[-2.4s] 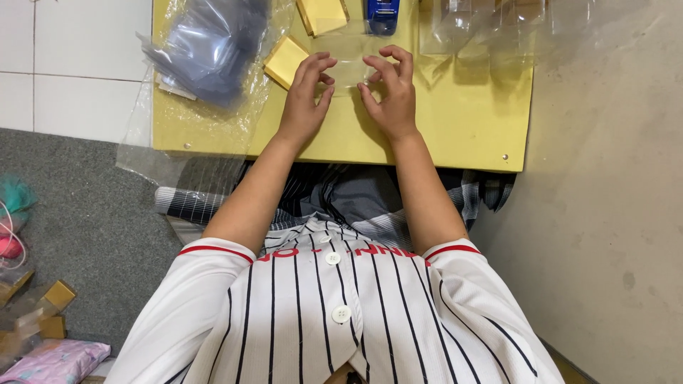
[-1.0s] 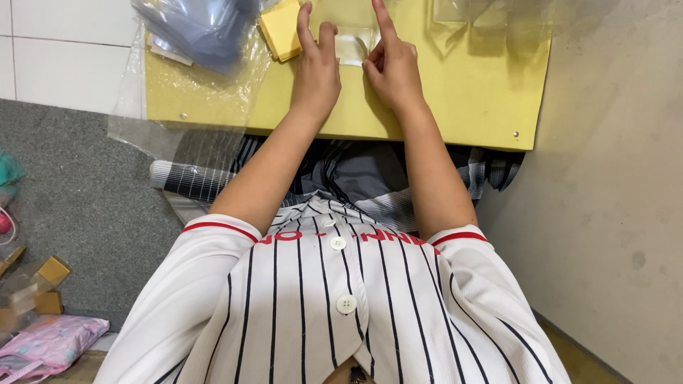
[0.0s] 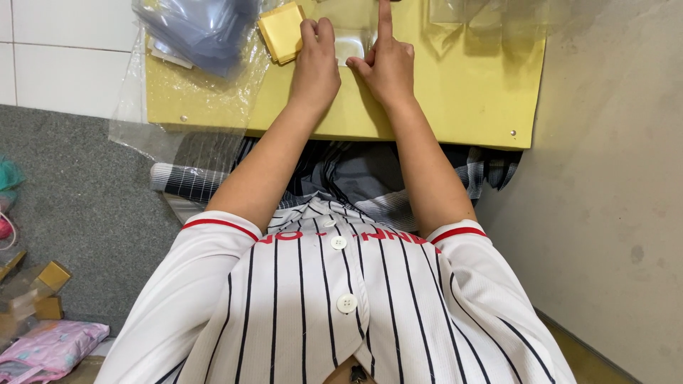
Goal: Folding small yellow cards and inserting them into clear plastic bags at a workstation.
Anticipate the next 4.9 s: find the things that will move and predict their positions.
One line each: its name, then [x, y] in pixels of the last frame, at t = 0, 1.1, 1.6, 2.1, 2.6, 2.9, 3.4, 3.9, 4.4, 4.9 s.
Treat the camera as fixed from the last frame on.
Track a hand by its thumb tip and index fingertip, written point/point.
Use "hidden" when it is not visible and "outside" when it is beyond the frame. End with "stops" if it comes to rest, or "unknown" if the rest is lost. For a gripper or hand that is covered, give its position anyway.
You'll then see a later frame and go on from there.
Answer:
left hand: [324, 59]/[326, 28] [333, 77]/[343, 66] [324, 77]/[333, 59] [320, 77]/[331, 61] [333, 72]/[333, 53] [334, 72]/[333, 66] [334, 64]/[333, 62] [338, 57]/[336, 49] [331, 54]/[324, 45] [338, 57]/[330, 50]
right hand: [351, 63]/outside [355, 62]/outside [356, 67]/outside [367, 68]/outside [372, 67]/outside [363, 52]/outside [386, 44]/[397, 8] [379, 58]/[380, 43] [368, 58]/[368, 43] [368, 60]/[369, 54]

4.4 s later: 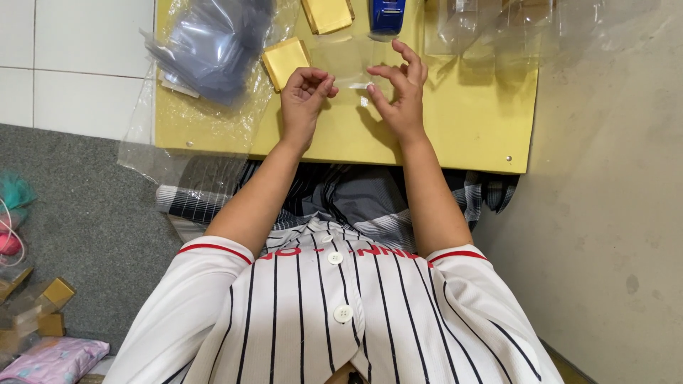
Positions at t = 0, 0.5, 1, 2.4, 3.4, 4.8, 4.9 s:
clear plastic box sheet: [347, 64] [352, 66] [354, 59] [342, 79] [340, 83] [346, 76] [346, 75]
left hand: [331, 84]/[325, 76] [337, 87]/[330, 81] [335, 83]/[327, 69] [328, 78]/[316, 69] [326, 80]/[313, 71] [334, 82]/[334, 65] [334, 84]/[333, 68]
right hand: [366, 87]/[366, 73] [365, 90]/[367, 84] [368, 86]/[377, 70] [360, 100]/[353, 87] [360, 105]/[360, 89] [349, 93]/[349, 69] [350, 91]/[351, 69]

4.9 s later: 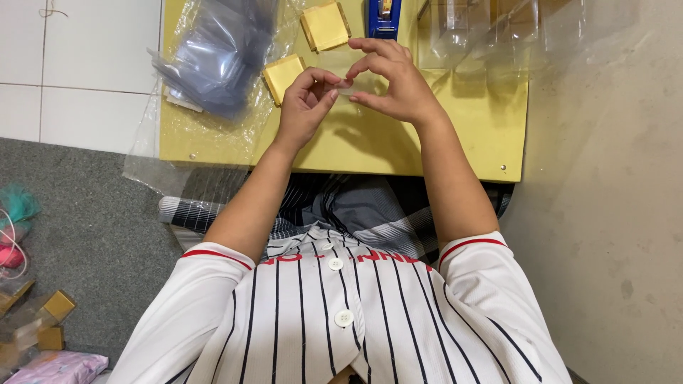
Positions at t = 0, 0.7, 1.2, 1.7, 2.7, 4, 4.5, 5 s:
clear plastic box sheet: [348, 87] [346, 72] [348, 73] [347, 73] [341, 85] [343, 72] stops
left hand: [337, 96]/[336, 81] [338, 92]/[336, 78] [337, 89]/[339, 73] [330, 92]/[336, 71] [320, 102]/[318, 77] [317, 101]/[311, 87] stops
right hand: [353, 102]/[353, 82] [356, 99]/[357, 85] [358, 99]/[362, 86] [359, 101]/[361, 78] [393, 21]/[394, 29] [396, 24]/[393, 28] [395, 31]/[392, 30] [393, 41]/[388, 43]

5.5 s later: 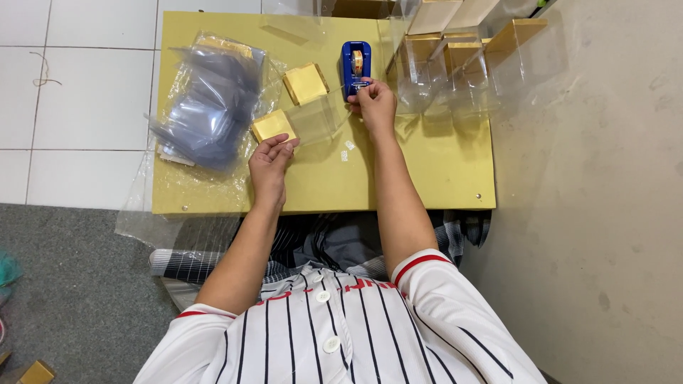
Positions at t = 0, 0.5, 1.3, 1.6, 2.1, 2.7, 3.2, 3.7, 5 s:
clear plastic box sheet: [316, 119] [316, 117] [311, 112] stops
left hand: [292, 146]/[286, 135] [292, 143]/[285, 132] [287, 137]/[283, 127] [290, 131]/[285, 123] [299, 133]/[294, 123] [300, 133]/[295, 123] [299, 134]/[296, 123] [298, 134]/[295, 123] [301, 134]/[290, 120]
right hand: [361, 91]/[357, 95] [358, 95]/[360, 101] [357, 97]/[358, 102] [359, 113]/[358, 115] [309, 131]/[310, 130] [305, 129]/[306, 128] [305, 130]/[305, 127] [304, 132]/[306, 121] [303, 131]/[306, 130]

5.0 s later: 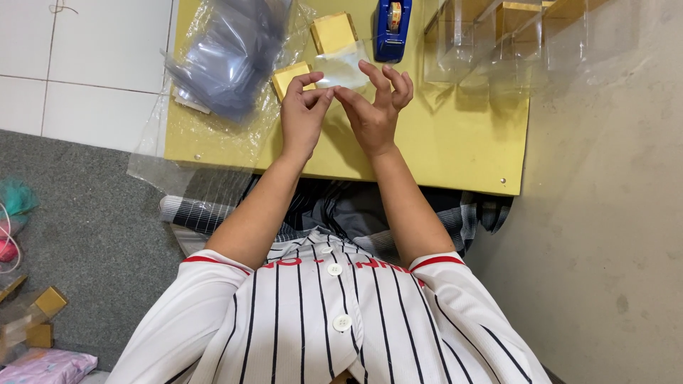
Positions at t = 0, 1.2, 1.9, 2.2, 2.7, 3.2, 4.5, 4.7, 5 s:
left hand: [330, 94]/[321, 77] [320, 88]/[303, 67] [339, 88]/[329, 78] [336, 85]/[331, 77] [343, 89]/[336, 78] [347, 94]/[332, 76] [336, 100]/[316, 77] stops
right hand: [334, 90]/[338, 89] [354, 84]/[368, 59] [352, 91]/[360, 72] [346, 99]/[358, 76] [352, 96]/[362, 76] [352, 97]/[368, 74] [397, 36]/[396, 43] stops

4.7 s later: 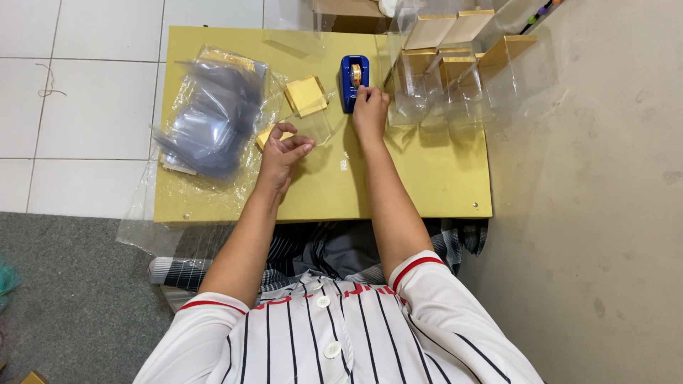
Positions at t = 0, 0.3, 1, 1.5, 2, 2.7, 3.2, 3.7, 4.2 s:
clear plastic box sheet: [311, 127] [311, 127] [313, 128] [314, 129] [316, 127] [317, 127] [317, 125] [303, 114] [306, 117]
right hand: [361, 86]/[361, 93] [360, 86]/[361, 93] [363, 91]/[359, 92] [363, 95]/[358, 97] [360, 99]/[357, 103] [358, 101]/[358, 107] [357, 105]/[359, 108] [349, 114]/[348, 117] [322, 135]/[322, 136]

